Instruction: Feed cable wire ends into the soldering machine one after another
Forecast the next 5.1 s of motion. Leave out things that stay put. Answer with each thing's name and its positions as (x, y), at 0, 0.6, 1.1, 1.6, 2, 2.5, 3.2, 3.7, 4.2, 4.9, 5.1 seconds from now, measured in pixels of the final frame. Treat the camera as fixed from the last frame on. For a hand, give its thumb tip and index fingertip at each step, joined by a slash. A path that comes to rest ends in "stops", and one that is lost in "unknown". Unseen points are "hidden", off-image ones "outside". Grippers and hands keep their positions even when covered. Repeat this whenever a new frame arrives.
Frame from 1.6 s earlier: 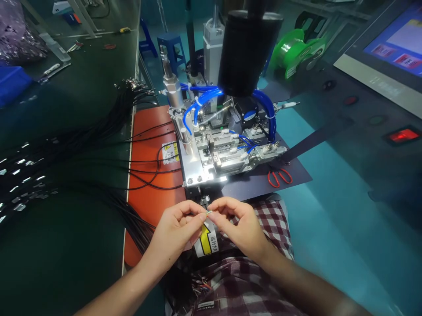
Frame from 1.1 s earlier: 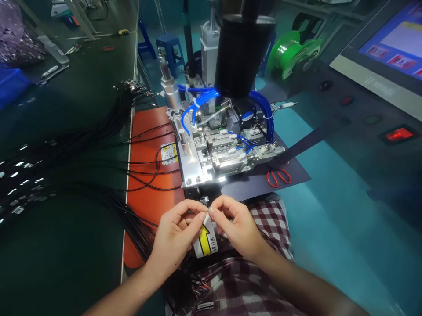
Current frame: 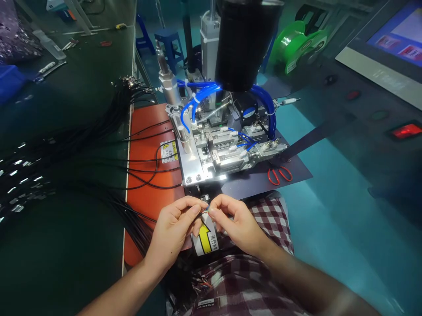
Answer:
black cable with stripped wire ends: (206, 210) (206, 196) stops
left hand: (202, 206)/(207, 208) (195, 205)/(205, 199) stops
right hand: (209, 209)/(213, 217) (211, 195)/(214, 200) stops

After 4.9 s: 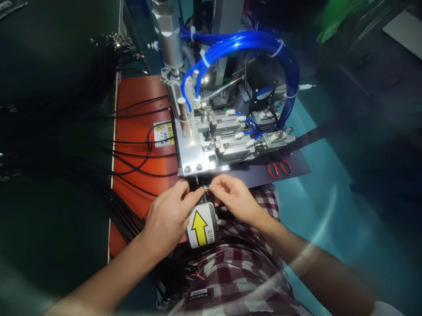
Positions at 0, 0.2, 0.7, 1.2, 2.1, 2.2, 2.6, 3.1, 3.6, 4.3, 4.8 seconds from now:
left hand: (191, 200)/(204, 188) (192, 199)/(203, 188) (193, 200)/(203, 188) (192, 199)/(203, 189) (193, 199)/(203, 189) (192, 199)/(203, 189) (193, 199)/(203, 190) (192, 199)/(203, 189) (191, 199)/(203, 190) (190, 199)/(203, 189) (188, 195)/(192, 194)

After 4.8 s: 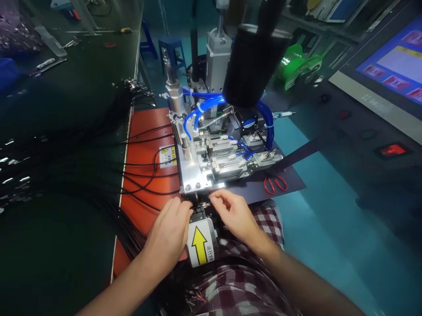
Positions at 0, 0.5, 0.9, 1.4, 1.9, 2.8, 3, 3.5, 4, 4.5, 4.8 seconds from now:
black cable with stripped wire ends: (201, 205) (197, 206) (198, 206) (198, 207) (199, 207) (195, 209) (187, 212) (153, 192) stops
black cable with stripped wire ends: hidden hidden hidden hidden hidden hidden hidden hidden (183, 271) (201, 234) (212, 237)
left hand: (190, 212)/(194, 211) (190, 213)/(195, 213) (187, 214)/(196, 211) (187, 216)/(196, 210) (189, 217)/(198, 210) (174, 225)/(187, 211) (164, 237)/(176, 215) (163, 237)/(176, 214) (179, 275)/(185, 286) (192, 249)/(197, 251) (209, 249)/(213, 255)
right hand: (213, 200)/(209, 205) (207, 201)/(207, 207) (207, 201)/(209, 207) (206, 200)/(210, 208) (208, 197)/(211, 209) (207, 199)/(210, 208) (207, 200)/(210, 209) (223, 199)/(220, 207) (230, 202)/(229, 210) (219, 225)/(218, 232) (220, 229)/(221, 238)

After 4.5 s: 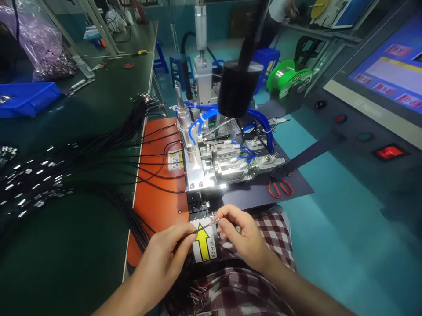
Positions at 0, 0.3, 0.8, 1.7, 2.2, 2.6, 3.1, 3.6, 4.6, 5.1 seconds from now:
black cable with stripped wire ends: (203, 227) (212, 230) (214, 222) (214, 221) (215, 232) (217, 232) (211, 219) (212, 217) (212, 220) (210, 219)
left hand: (195, 240)/(199, 242) (209, 240)/(213, 246) (213, 227)/(213, 236) (215, 220)/(213, 219) (215, 231)/(216, 239) (217, 232)/(214, 240) (213, 219)/(212, 221) (212, 218)/(212, 224) (213, 221)/(208, 229) (211, 220)/(206, 226)
right hand: (219, 219)/(218, 226) (220, 222)/(221, 231) (219, 219)/(222, 225) (216, 223)/(218, 230) (213, 220)/(212, 226) (216, 218)/(220, 226) (212, 222)/(216, 227) (215, 214)/(216, 217) (217, 213)/(219, 219) (210, 219)/(213, 222)

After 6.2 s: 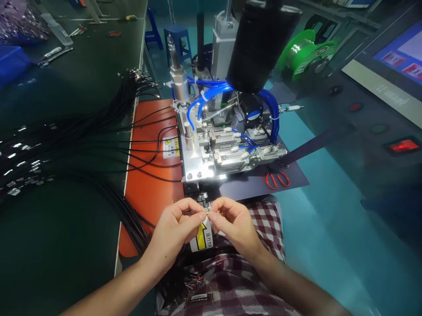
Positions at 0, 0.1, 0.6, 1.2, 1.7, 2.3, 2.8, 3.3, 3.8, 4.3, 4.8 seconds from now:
black cable with stripped wire ends: (207, 212) (207, 211) (207, 212) (206, 211) (209, 213) (205, 195) stops
left hand: (207, 212)/(203, 218) (208, 211)/(204, 217) (207, 211)/(204, 218) (209, 213)/(205, 219) (209, 214)/(210, 217) (188, 203)/(203, 196) (190, 205)/(204, 195) (191, 204)/(204, 194) stops
right hand: (208, 213)/(211, 215) (208, 213)/(211, 215) (207, 213)/(211, 215) (210, 210)/(212, 217) (210, 208)/(214, 215) (207, 192)/(211, 198) stops

